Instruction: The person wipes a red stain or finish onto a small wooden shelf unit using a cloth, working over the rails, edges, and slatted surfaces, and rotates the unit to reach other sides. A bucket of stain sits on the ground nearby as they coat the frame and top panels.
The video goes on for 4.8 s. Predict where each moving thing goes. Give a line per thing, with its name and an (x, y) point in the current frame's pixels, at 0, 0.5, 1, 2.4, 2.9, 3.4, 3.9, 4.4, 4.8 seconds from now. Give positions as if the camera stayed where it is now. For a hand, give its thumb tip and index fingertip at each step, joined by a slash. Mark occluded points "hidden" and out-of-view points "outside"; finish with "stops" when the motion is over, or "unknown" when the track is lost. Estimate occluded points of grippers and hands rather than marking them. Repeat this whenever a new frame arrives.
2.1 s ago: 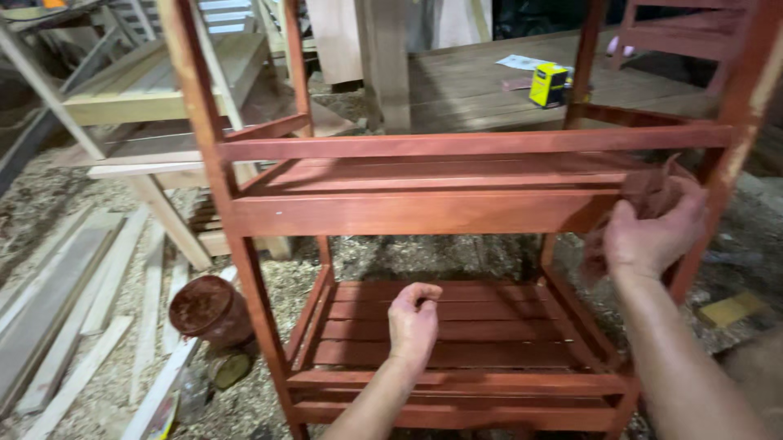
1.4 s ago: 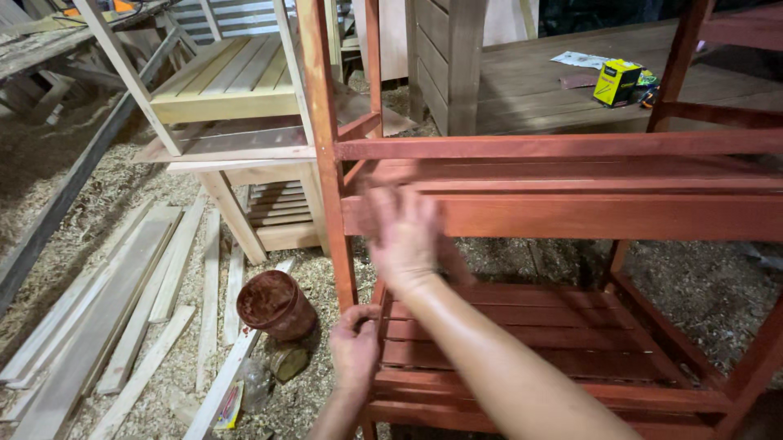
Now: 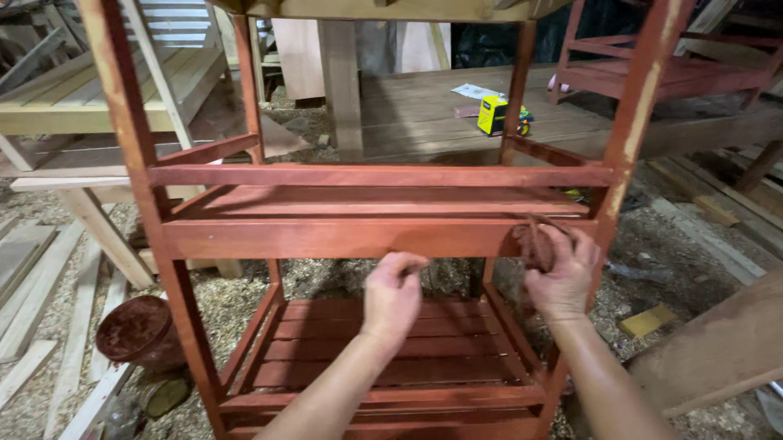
red-brown stained cloth: (536, 251) (606, 278) (653, 118) (592, 270) (619, 214) (594, 261) (598, 255) (601, 260) (568, 252)
left hand: (414, 271)/(422, 263) (532, 222)/(516, 154) (525, 230)/(512, 164) (518, 221)/(512, 162) (519, 221)/(516, 161) (521, 217)/(519, 160) stops
right hand: (536, 271)/(545, 229) (605, 270)/(641, 251) (647, 120)/(691, 81) (587, 265)/(616, 249) (616, 203)/(657, 188) (595, 260)/(620, 240) (595, 253)/(626, 239) (592, 251)/(630, 246) (553, 244)/(583, 222)

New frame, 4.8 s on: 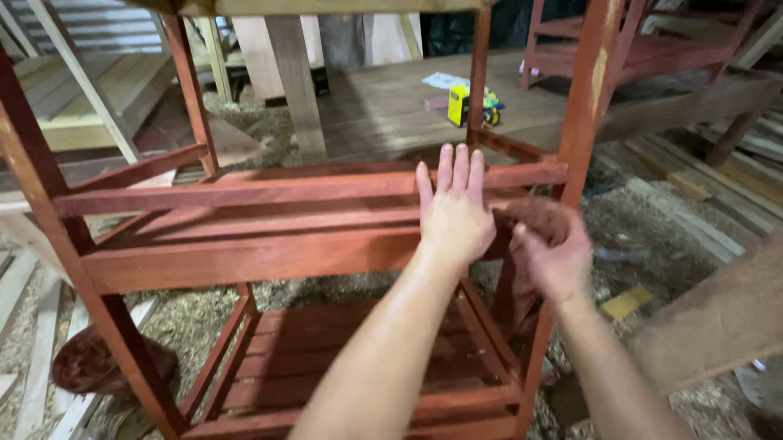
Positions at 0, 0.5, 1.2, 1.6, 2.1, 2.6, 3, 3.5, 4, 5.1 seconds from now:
red-brown stained cloth: (532, 238) (545, 218) (497, 213) (461, 214) (503, 215) (440, 217) (501, 216) (468, 216) (335, 224) (384, 215)
left hand: (486, 206)/(472, 151) (556, 260)/(520, 185) (479, 237)/(484, 210) (450, 235)/(455, 203) (480, 246)/(483, 217) (416, 241)/(425, 208) (485, 239)/(491, 219) (439, 240)/(451, 214) (301, 251)/(313, 214) (370, 248)/(384, 214)
right hand: (517, 231)/(544, 207) (606, 183)/(556, 166) (541, 222)/(543, 217) (495, 222)/(497, 217) (541, 219)/(543, 210) (471, 222)/(474, 222) (543, 217)/(542, 215) (500, 221)/(501, 212) (367, 220)/(373, 225) (440, 215)/(442, 214)

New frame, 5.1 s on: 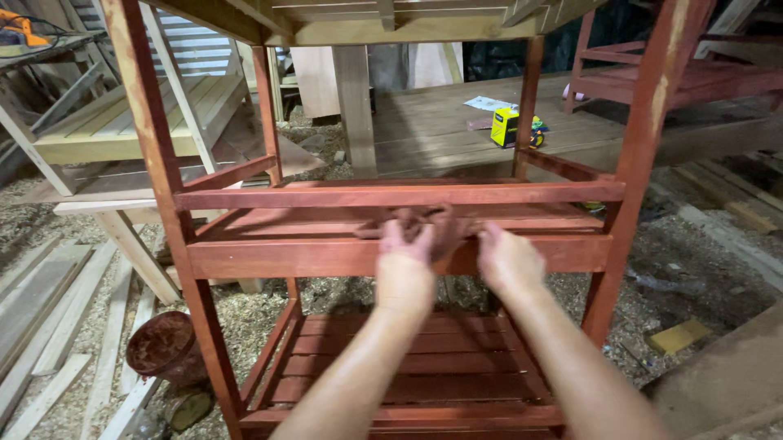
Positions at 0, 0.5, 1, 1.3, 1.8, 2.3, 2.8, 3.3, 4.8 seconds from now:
red-brown stained cloth: (431, 231) (571, 241) (509, 240) (399, 239) (244, 250) (285, 246) (467, 242) (614, 252) (303, 188)
left hand: (418, 260)/(432, 229) (548, 287)/(580, 253) (484, 275)/(502, 256) (373, 280)/(388, 263) (233, 294)/(239, 283) (285, 288)/(287, 277) (455, 283)/(459, 279) (611, 293)/(609, 295) (285, 222)/(289, 217)
right hand: (485, 234)/(486, 232) (618, 271)/(624, 248) (524, 273)/(543, 240) (425, 273)/(424, 248) (281, 274)/(265, 256) (326, 278)/(316, 263) (488, 274)/(492, 254) (616, 280)/(631, 278) (316, 221)/(330, 200)

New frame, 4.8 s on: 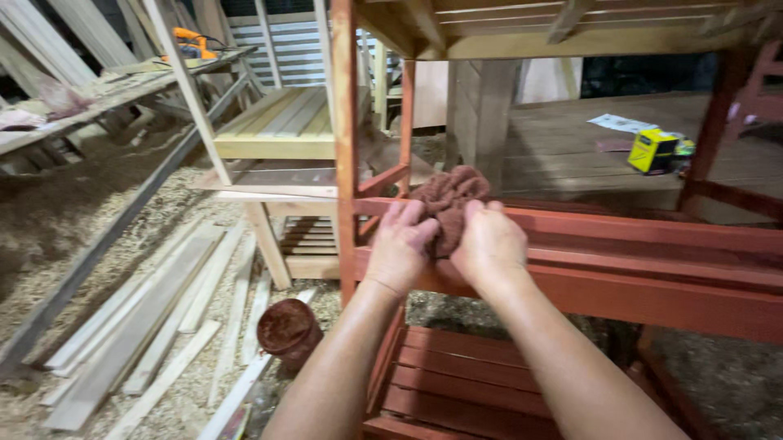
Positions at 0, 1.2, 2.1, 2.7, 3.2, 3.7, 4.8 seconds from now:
red-brown stained cloth: (448, 205) (341, 177) (351, 359) (357, 317) (377, 297) (379, 312) (397, 427)
left hand: (427, 237)/(433, 233) (356, 172)/(336, 157) (367, 387)/(347, 358) (379, 332)/(354, 311) (396, 334)/(398, 314) (396, 346)/(397, 333) (444, 436)/(443, 424)
right hand: (455, 240)/(472, 220) (429, 218)/(414, 211) (435, 265)/(426, 262) (428, 284)/(420, 281) (436, 294)/(426, 290) (441, 305)/(433, 301) (514, 332)/(504, 327)

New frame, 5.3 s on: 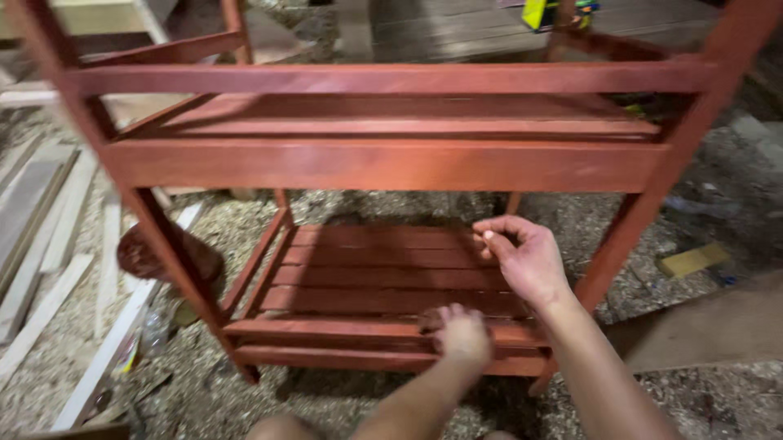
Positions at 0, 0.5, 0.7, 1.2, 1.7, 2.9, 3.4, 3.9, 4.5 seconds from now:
red-brown stained cloth: (438, 321) (572, 348) (592, 312) (629, 263) (638, 205) outside hidden outside outside
left hand: (484, 333)/(475, 321) (556, 307)/(541, 297) (583, 281)/(562, 266) (642, 238)/(631, 214) (681, 261)/(681, 258) outside outside outside outside
right hand: (488, 234)/(478, 226) (587, 238)/(577, 229) (648, 220)/(643, 207) (782, 139)/(780, 125) outside outside unknown

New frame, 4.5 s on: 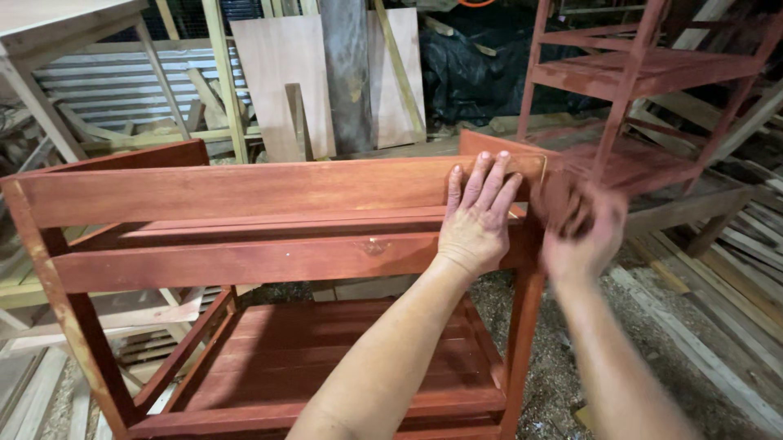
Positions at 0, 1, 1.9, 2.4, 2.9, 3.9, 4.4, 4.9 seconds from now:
red-brown stained cloth: (563, 205) (551, 291) (525, 397) outside (550, 349) (424, 240) (260, 222) (88, 279)
left hand: (501, 216)/(515, 175) (531, 259)/(556, 229) (502, 324)/(526, 310) (477, 320)/(497, 310) (482, 314)/(504, 303) (395, 229)/(403, 206) (213, 216)/(213, 184) (88, 222)/(95, 192)
right hand: (550, 208)/(582, 189) (542, 296)/(556, 274) (524, 408)/(533, 382) outside (534, 342)/(569, 325) (416, 240)/(420, 219) (234, 257)/(230, 237) (109, 288)/(103, 266)

